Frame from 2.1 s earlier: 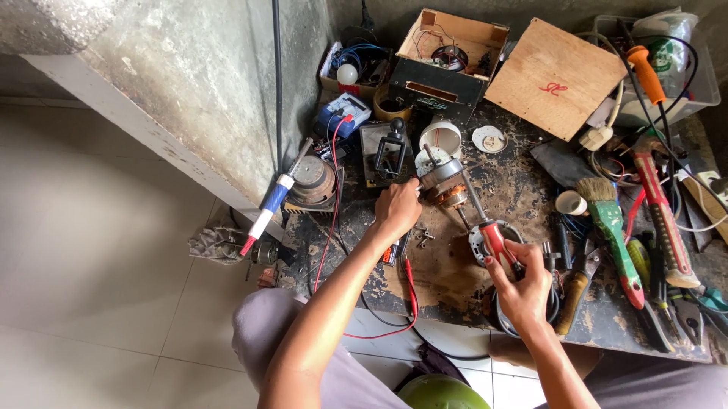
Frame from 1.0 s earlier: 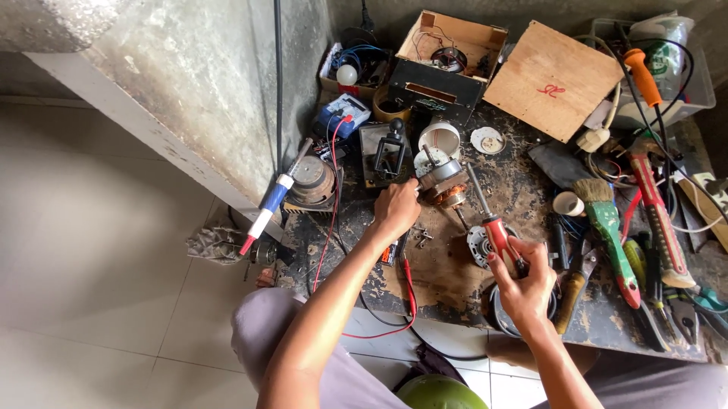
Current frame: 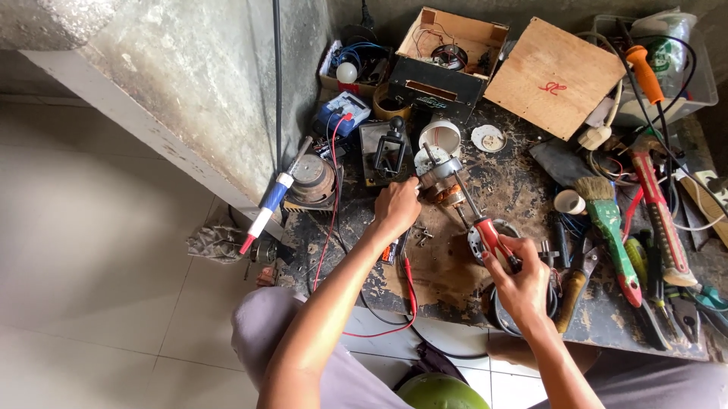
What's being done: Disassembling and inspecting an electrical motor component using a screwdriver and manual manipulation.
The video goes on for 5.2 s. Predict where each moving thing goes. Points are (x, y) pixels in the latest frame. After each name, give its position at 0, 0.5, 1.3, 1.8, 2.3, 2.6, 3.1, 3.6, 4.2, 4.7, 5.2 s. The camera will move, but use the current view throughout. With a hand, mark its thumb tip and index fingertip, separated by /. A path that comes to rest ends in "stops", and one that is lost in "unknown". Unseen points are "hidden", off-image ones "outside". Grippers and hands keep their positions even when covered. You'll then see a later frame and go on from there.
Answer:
red-handled screwdriver: (487, 232) (491, 231) (499, 228) (491, 232) (484, 236) (485, 237) (490, 237) (497, 232) (487, 239) (508, 243) (536, 217)
right hand: (483, 255)/(501, 237) (486, 255)/(506, 236) (492, 252)/(512, 235) (484, 254)/(503, 236) (481, 259)/(498, 241) (481, 260)/(498, 243) (488, 257)/(504, 240) (493, 252)/(514, 235) (490, 261)/(504, 245) (505, 267)/(521, 251) (532, 234)/(546, 217)

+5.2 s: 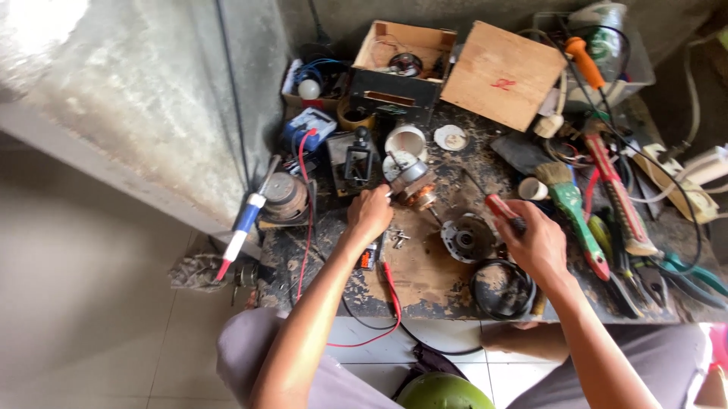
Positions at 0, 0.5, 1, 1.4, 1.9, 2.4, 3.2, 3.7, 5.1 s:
red-handled screwdriver: (498, 207) (490, 216) (511, 200) (513, 216) stops
electric motor with copper windings: (413, 183) (410, 183) (410, 184) (410, 184) (415, 185) (429, 179) (432, 194) (429, 200) (428, 182)
left hand: (387, 204)/(391, 200) (382, 203)/(388, 201) (381, 204)/(388, 201) (383, 204)/(389, 202) (391, 208)/(396, 208) (402, 201)/(405, 202) (400, 199)/(408, 208) (399, 201)/(397, 207) (404, 200)/(400, 212)
right hand: (497, 224)/(508, 205) (511, 223)/(517, 213) (534, 227)/(549, 203) (539, 243)/(538, 241) (406, 214)/(435, 194) (434, 205)/(452, 163) (447, 208)/(443, 156) (429, 229)/(432, 184) (417, 195)/(443, 155)

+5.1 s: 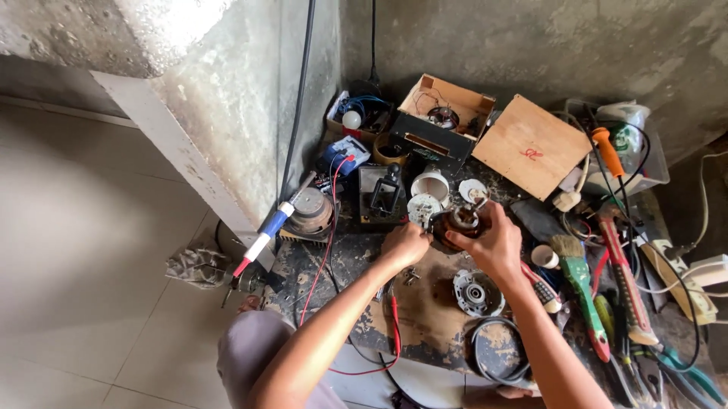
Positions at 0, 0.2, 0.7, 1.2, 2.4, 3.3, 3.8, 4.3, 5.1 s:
electric motor with copper windings: (458, 226) (457, 226) (457, 225) (462, 218) (477, 212) (472, 211) stops
left hand: (431, 238)/(423, 249) (430, 236)/(423, 247) (430, 238)/(423, 248) (435, 231)/(425, 238) (442, 220)/(433, 227) (440, 225)/(432, 227) (445, 227)/(431, 231) stops
right hand: (448, 236)/(479, 204) (448, 238)/(479, 208) (444, 235)/(474, 207) (448, 225)/(478, 205) (468, 222)/(498, 198) (463, 221)/(495, 203) (461, 220)/(489, 198) (464, 218)/(494, 194) (481, 188)/(493, 181)

